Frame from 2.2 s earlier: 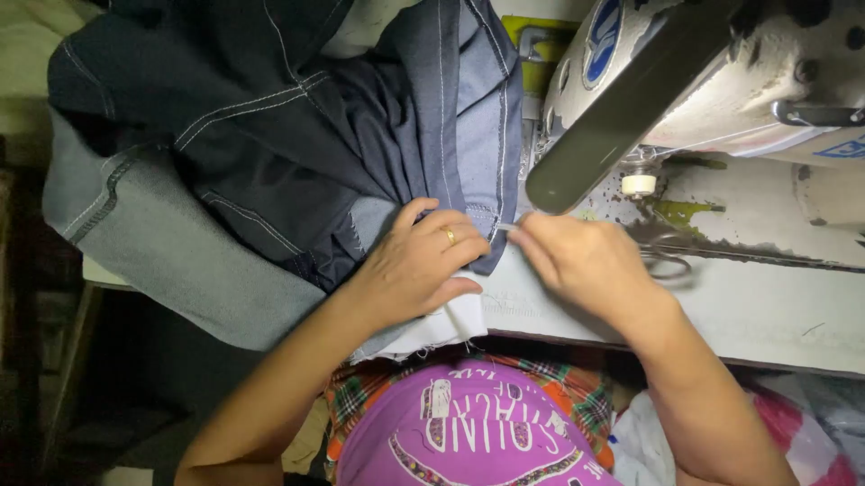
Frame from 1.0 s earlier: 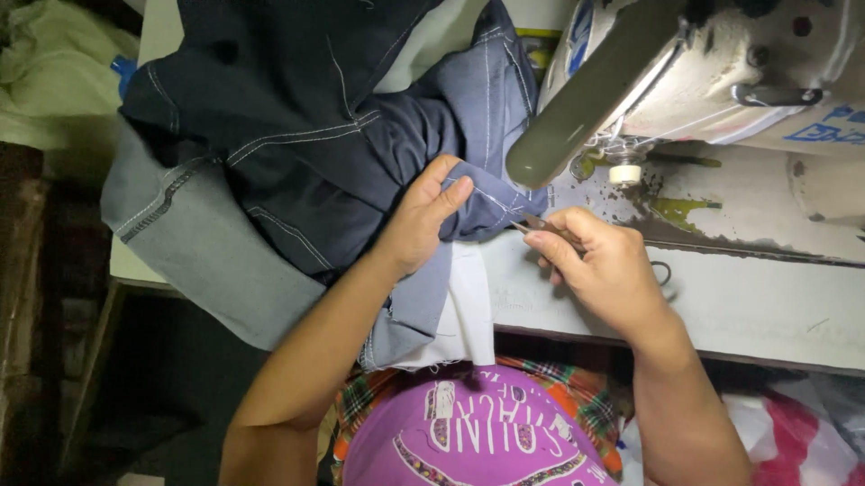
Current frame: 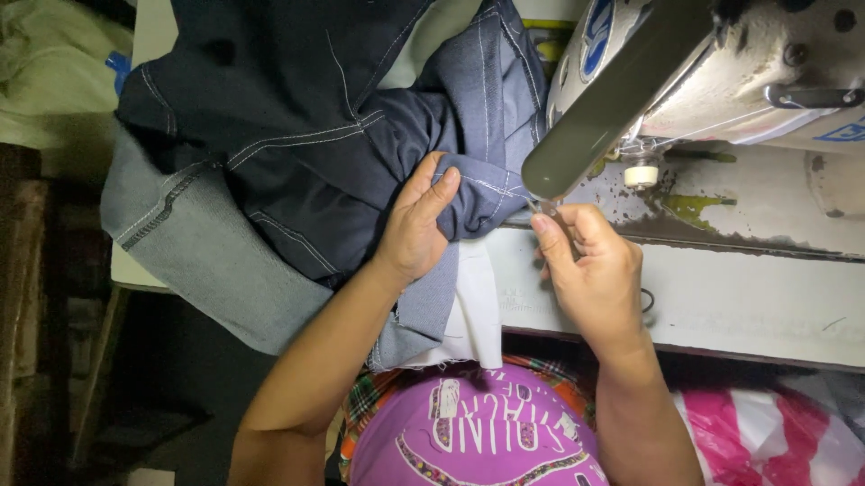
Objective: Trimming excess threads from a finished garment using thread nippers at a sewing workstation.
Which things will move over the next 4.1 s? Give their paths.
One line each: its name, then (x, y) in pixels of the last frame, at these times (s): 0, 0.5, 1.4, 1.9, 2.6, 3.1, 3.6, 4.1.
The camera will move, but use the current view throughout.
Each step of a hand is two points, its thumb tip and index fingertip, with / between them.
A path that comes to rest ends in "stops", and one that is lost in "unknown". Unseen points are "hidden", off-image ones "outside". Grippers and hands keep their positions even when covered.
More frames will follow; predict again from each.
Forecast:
large metal scissors: (581, 254) (567, 249) (574, 256) (567, 251) (562, 247) (560, 246) (578, 256) (564, 254)
left hand: (457, 166)/(466, 168) (454, 169)/(463, 170) (464, 171)/(471, 170) (468, 173)/(474, 174) (468, 174)/(471, 176) (474, 175)/(476, 178) stops
right hand: (540, 218)/(541, 226) (523, 217)/(531, 221) (525, 228)/(530, 236) (525, 218)/(533, 222) (523, 209)/(528, 206) (527, 213)/(520, 213) (535, 228)/(537, 229) (524, 220)/(533, 223)

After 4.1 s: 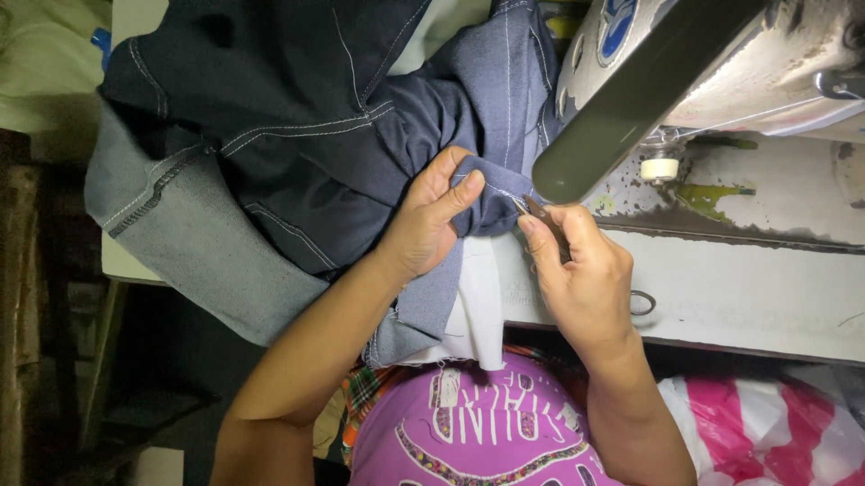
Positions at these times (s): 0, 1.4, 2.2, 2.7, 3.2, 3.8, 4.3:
large metal scissors: (574, 254) (581, 258) (590, 256) (593, 252) (661, 246) (587, 257) (606, 269)
left hand: (483, 171)/(479, 172) (488, 174)/(485, 172) (487, 173)/(484, 172) (500, 185)/(489, 178) (489, 185)/(493, 180) stops
right hand: (531, 217)/(541, 220) (531, 223)/(545, 224) (555, 219)/(562, 218) (539, 212)/(534, 213) (637, 205)/(620, 197) (530, 236)/(548, 235) (557, 240)/(560, 244)

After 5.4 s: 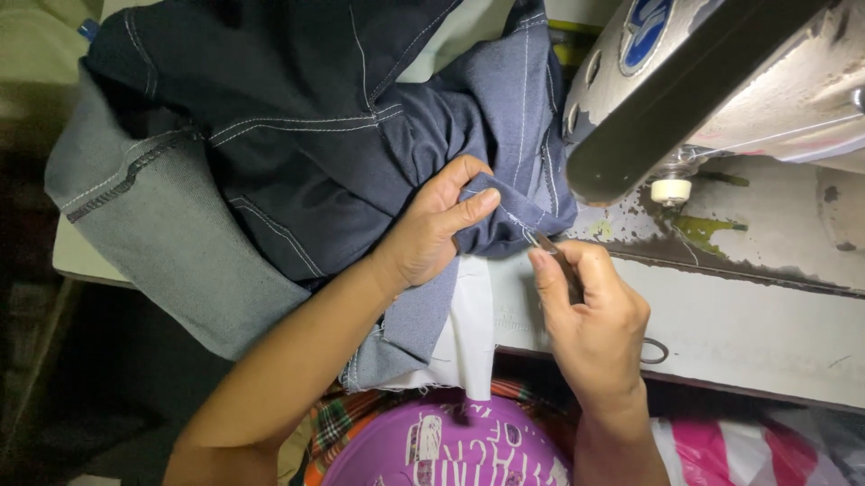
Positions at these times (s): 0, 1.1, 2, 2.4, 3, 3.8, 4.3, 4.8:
large metal scissors: (584, 294) (584, 289) (589, 279) (614, 273) (599, 279) (607, 281) (626, 282) (651, 284)
left hand: (495, 195)/(497, 187) (496, 192)/(498, 184) (499, 195)/(495, 188) (512, 217)/(491, 212) (506, 201)/(498, 201) (515, 205)/(503, 198) (511, 196)/(500, 196) (511, 189)/(500, 189)
right hand: (540, 260)/(550, 261) (535, 257)/(547, 259) (548, 238)/(549, 225) (554, 249)/(558, 249) (535, 256)/(555, 258) (549, 257)/(552, 262) (604, 229)/(577, 250) (626, 218)/(604, 239)

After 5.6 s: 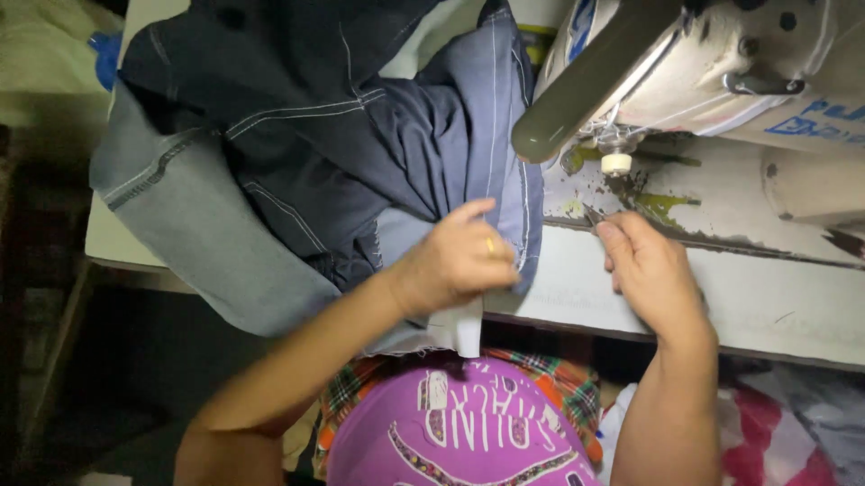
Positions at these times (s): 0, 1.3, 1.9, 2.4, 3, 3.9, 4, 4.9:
dark blue denim shorts with white stitching: (331, 162) (338, 161) (342, 159) (334, 181) (306, 195) (274, 139) (256, 111) (230, 96)
large metal scissors: (635, 263) (608, 316) (600, 322) (679, 269) stops
left hand: (512, 282)/(510, 279) (506, 265)/(498, 269) (559, 209)/(543, 201) (254, 200)/(274, 207) (188, 220)/(128, 161) outside outside (117, 256)/(125, 233)
right hand: (605, 224)/(599, 231) (550, 296)/(558, 296) (541, 300)/(559, 310) (642, 238)/(647, 227) (445, 246)/(412, 238) (450, 198)/(428, 181) (458, 168)/(435, 142) (383, 265)/(353, 241)

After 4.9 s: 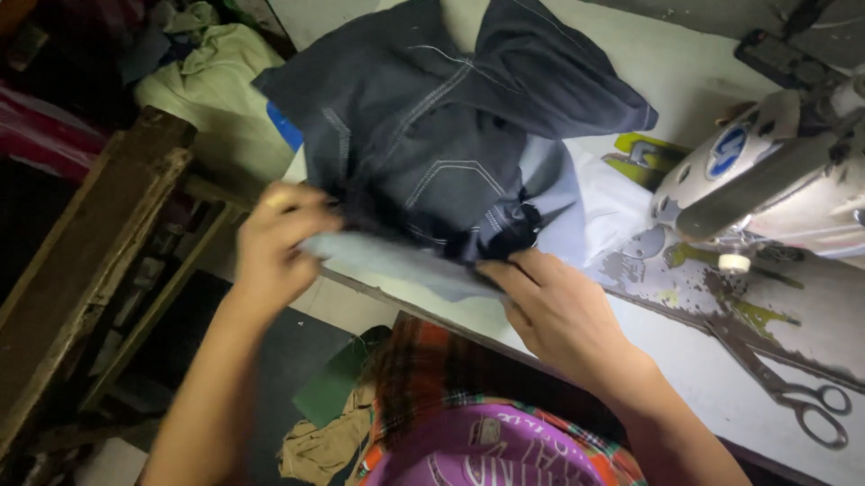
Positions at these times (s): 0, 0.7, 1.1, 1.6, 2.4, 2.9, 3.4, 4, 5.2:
dark blue denim shorts with white stitching: (453, 149) (447, 163) (447, 146) (444, 200) (528, 207) (539, 202) (544, 205) (531, 205) (551, 215)
left hand: (322, 240)/(343, 225) (486, 127)/(495, 116) (374, 39)/(385, 28) (288, 132)/(325, 122) (493, 172)/(428, 94) (508, 160)/(444, 81) (509, 173)/(450, 83) (490, 194)/(454, 120) (483, 181)/(471, 133)
right hand: (510, 298)/(491, 273) (573, 296)/(566, 302) (509, 309)/(508, 298) (528, 297)/(545, 280) (530, 384)/(545, 311) (569, 375)/(552, 330) (572, 376)/(555, 338) (604, 236)/(622, 230) (575, 333)/(578, 311)

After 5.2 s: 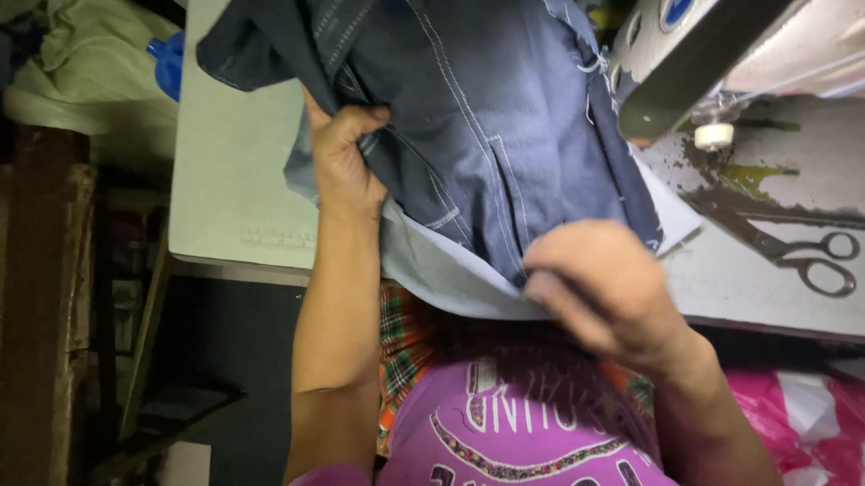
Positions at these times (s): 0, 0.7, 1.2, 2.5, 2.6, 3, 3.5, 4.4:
dark blue denim shorts with white stitching: (466, 149) (460, 131) (80, 105) (347, 93) (395, 130) (386, 130) (319, 178) (410, 206)
left hand: (384, 119)/(343, 58) (363, 186)/(292, 110) outside (202, 324)/(228, 304) (259, 363)/(269, 319) (370, 175)/(311, 95) (111, 308)/(41, 221) (473, 376)/(440, 340)
right hand: (532, 288)/(529, 259) (420, 230)/(413, 178) outside (528, 76)/(516, 84) (542, 198)/(522, 167) (381, 134)/(378, 60) (450, 89)/(477, 86) (537, 198)/(549, 174)

